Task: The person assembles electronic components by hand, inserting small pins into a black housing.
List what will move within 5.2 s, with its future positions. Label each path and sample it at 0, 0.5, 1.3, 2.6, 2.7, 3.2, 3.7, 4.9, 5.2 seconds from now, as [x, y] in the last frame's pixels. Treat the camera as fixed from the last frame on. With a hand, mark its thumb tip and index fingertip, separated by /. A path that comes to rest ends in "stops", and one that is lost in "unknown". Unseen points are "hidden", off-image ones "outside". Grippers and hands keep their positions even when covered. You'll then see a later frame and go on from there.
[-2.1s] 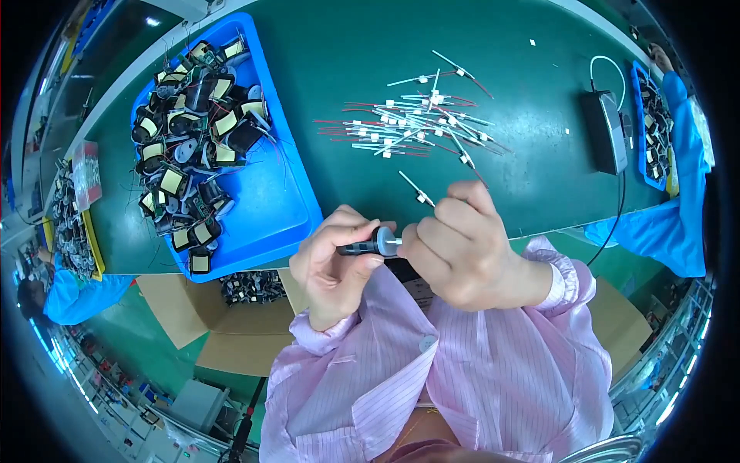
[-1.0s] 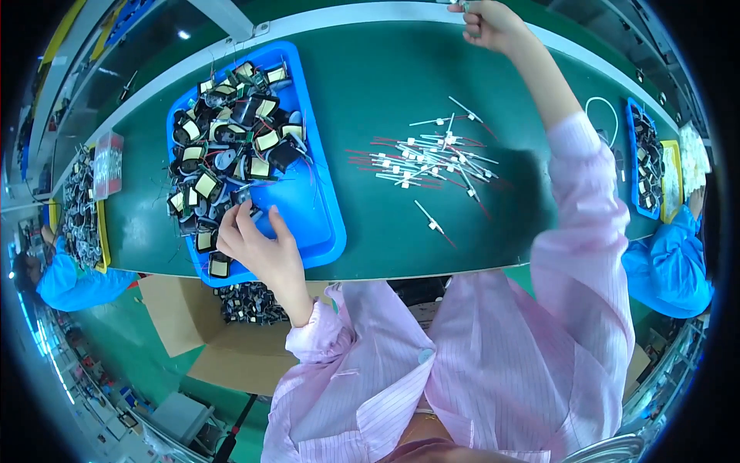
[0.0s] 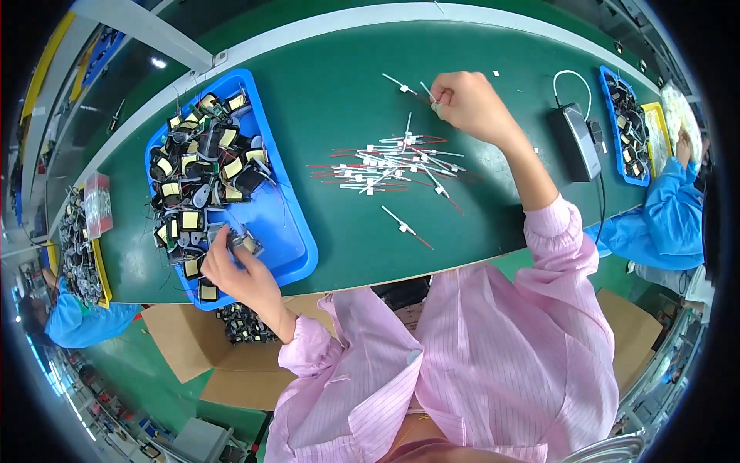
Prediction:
black housing with grey oval cap: [220, 238] [323, 266] [352, 288] [378, 250] [385, 248] [367, 264] [380, 272] stops
white pin with red wires: [436, 102] [419, 226] [433, 249] [410, 280] [408, 297] [452, 245] [454, 271] [434, 283] [430, 291]
white pin with red wires: [404, 88] [388, 93] stops
left hand: [238, 248]/[228, 229] [328, 285]/[337, 240] [390, 271]/[391, 261] [353, 262]/[387, 202] [350, 267]/[399, 217] [373, 272]/[344, 243] [381, 272]/[366, 259] [377, 273]/[359, 259] [380, 268]/[362, 260]
right hand: [448, 109]/[441, 100] [431, 225]/[426, 209] [406, 277]/[400, 256] [385, 303]/[386, 291] [388, 306]/[386, 301] [411, 268]/[410, 255] [412, 274]/[418, 266] [403, 275]/[406, 260] [399, 279]/[405, 264]

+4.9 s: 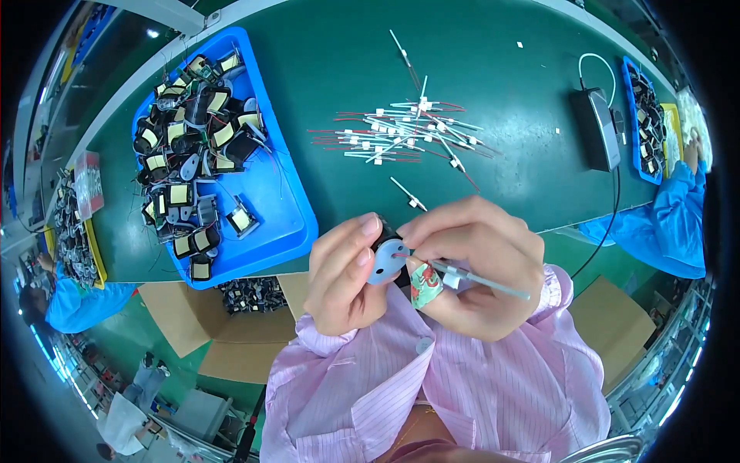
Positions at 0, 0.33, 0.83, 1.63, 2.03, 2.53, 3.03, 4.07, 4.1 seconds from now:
black housing with grey oval cap: [387, 257] [388, 258] [391, 255] [398, 254] [402, 253] [408, 255] [402, 256] [375, 251] [374, 251]
white pin with red wires: [453, 275] [449, 284] [442, 271] [438, 285] [433, 290] [430, 277] [434, 266] [409, 249] [409, 249]
left hand: [385, 256]/[368, 244] [389, 249]/[372, 245] [377, 251]/[378, 241] [377, 254]/[378, 241] [387, 257]/[378, 243] [407, 283]/[381, 219] [406, 277]/[384, 234] [391, 274]/[377, 228] [390, 275]/[377, 228]
right hand: [417, 264]/[424, 247] [413, 268]/[423, 252] [423, 263]/[418, 249] [419, 262]/[423, 247] [417, 263]/[420, 253] [413, 263]/[408, 253] [433, 281]/[419, 245] [447, 245]/[431, 236] [449, 245]/[431, 237]

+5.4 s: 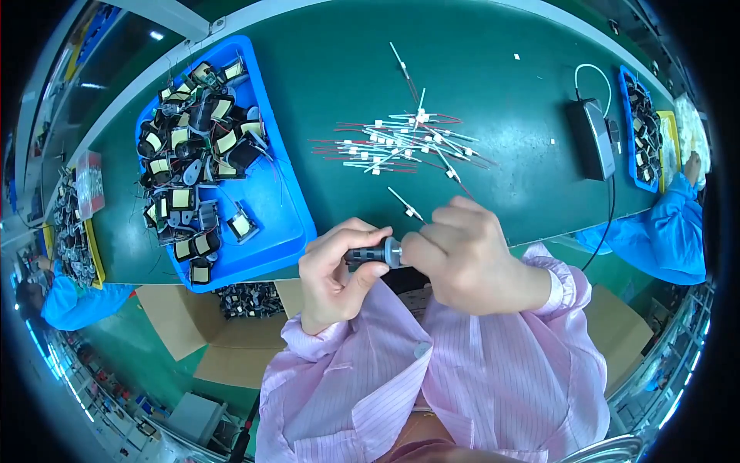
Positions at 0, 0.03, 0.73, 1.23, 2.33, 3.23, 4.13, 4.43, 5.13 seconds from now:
black housing with grey oval cap: [373, 253] [374, 249] [368, 244] [371, 247] outside hidden hidden hidden hidden
black housing with grey oval cap: [240, 225] [240, 225] [240, 225] [240, 225] [233, 233] [362, 269] [378, 272] [396, 239] [382, 228]
white pin with red wires: [402, 65] [402, 65] [402, 65] [402, 65] [402, 64] [411, 210] [455, 234] [490, 224] [476, 218]
left hand: [392, 264]/[384, 232] [392, 262]/[383, 229] [375, 253]/[376, 218] [378, 259]/[375, 223] [244, 237]/[232, 225] [390, 252]/[387, 223] [404, 257]/[406, 252] [404, 235]/[398, 201] [393, 239]/[376, 205]
right hand: [426, 262]/[422, 252] [428, 257]/[422, 249] [428, 242]/[419, 241] [425, 258]/[412, 250] [407, 44]/[416, 36] [419, 201]/[411, 199] [427, 263]/[425, 247] [469, 259]/[462, 241] [456, 241]/[447, 235]

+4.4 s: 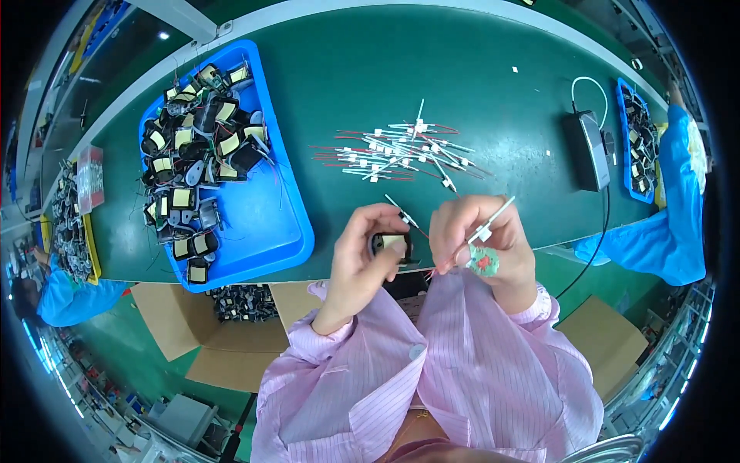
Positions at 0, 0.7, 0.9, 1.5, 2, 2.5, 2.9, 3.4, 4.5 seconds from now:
black housing with grey oval cap: [391, 245] [378, 234] [382, 237] [384, 259] [384, 256] [381, 252] [377, 254] [377, 254] [370, 259]
white pin with red wires: [482, 231] [468, 226] [470, 221] [462, 267] [447, 270] [429, 266] [423, 266] [420, 267] [407, 262]
left hand: [400, 242]/[394, 208] [389, 245]/[373, 212] [373, 240]/[370, 212] [400, 273]/[372, 238] [399, 273]/[375, 237] [395, 271]/[373, 233] [392, 271]/[369, 234] [391, 272]/[370, 235] [401, 284]/[371, 231]
right hand: [461, 264]/[455, 248] [449, 247]/[440, 241] [451, 238]/[442, 233] [422, 269]/[427, 252] [419, 266]/[423, 251] [416, 262]/[415, 249] [411, 261]/[410, 248] [409, 263]/[406, 245] [419, 275]/[411, 241]

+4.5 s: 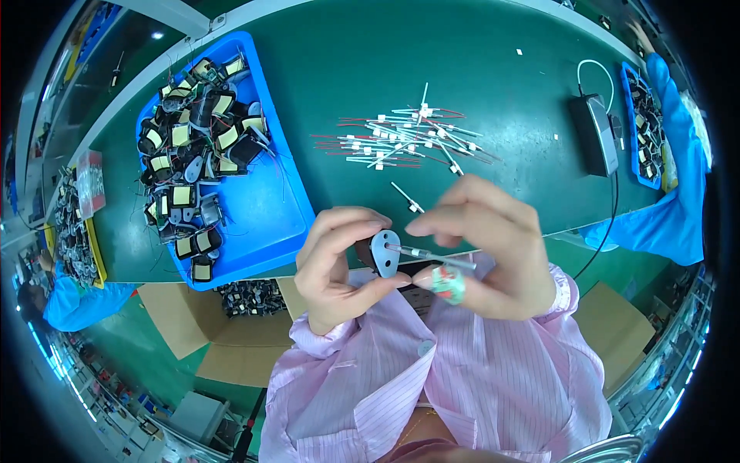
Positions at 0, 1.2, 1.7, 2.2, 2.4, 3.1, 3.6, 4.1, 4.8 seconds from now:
black housing with grey oval cap: [380, 251] [367, 250] [374, 246] [377, 244] [378, 242] [379, 241] [407, 31] outside hidden
black housing with grey oval cap: [210, 210] [210, 210] [210, 210] [210, 210] [210, 210] [210, 210] [212, 208] [214, 207] [214, 253]
white pin with red wires: [421, 253] [401, 244] [403, 242] [404, 240] [404, 239] [405, 237] [438, 38] outside hidden
left hand: [413, 276]/[381, 221] [388, 268]/[380, 229] [385, 262]/[386, 224] [393, 250]/[381, 221] [395, 253]/[385, 222] [398, 256]/[389, 224] [250, 207]/[227, 198] [243, 199]/[215, 185] [222, 248]/[205, 239]
right hand: [433, 266]/[424, 231] [444, 247]/[426, 240] [427, 244]/[417, 237] [419, 254]/[424, 245] [419, 261]/[423, 251] [431, 257]/[426, 249] [448, 46]/[439, 46] outside [460, 136]/[451, 126]

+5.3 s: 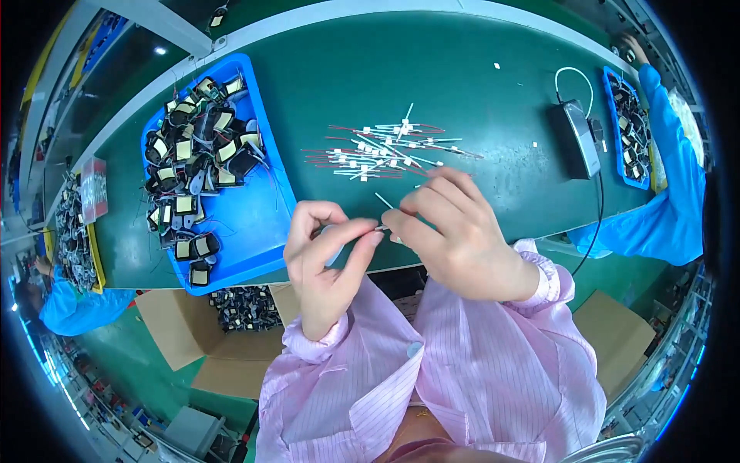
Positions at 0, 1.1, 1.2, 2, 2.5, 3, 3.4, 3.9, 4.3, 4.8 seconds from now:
black housing with grey oval cap: [327, 245] [338, 259] [339, 260] [378, 243] [380, 257] [374, 258] [371, 258] stops
white pin with red wires: [383, 229] [405, 240] [407, 242] [452, 234] [449, 256] [428, 272] [420, 268] [418, 270] [411, 273] [405, 274]
left hand: [377, 241]/[367, 220] [369, 250]/[366, 246] [370, 250]/[366, 247] [382, 257]/[373, 211] [369, 263]/[373, 227] [362, 265]/[368, 233] [356, 266]/[367, 233] stops
right hand: [409, 236]/[399, 221] [383, 260]/[383, 246] [385, 260]/[384, 246] [420, 248]/[416, 231] [413, 260]/[417, 247] [402, 266]/[407, 252] [404, 265]/[404, 252] [409, 268]/[404, 257] [405, 268]/[402, 255] [403, 265]/[396, 250]

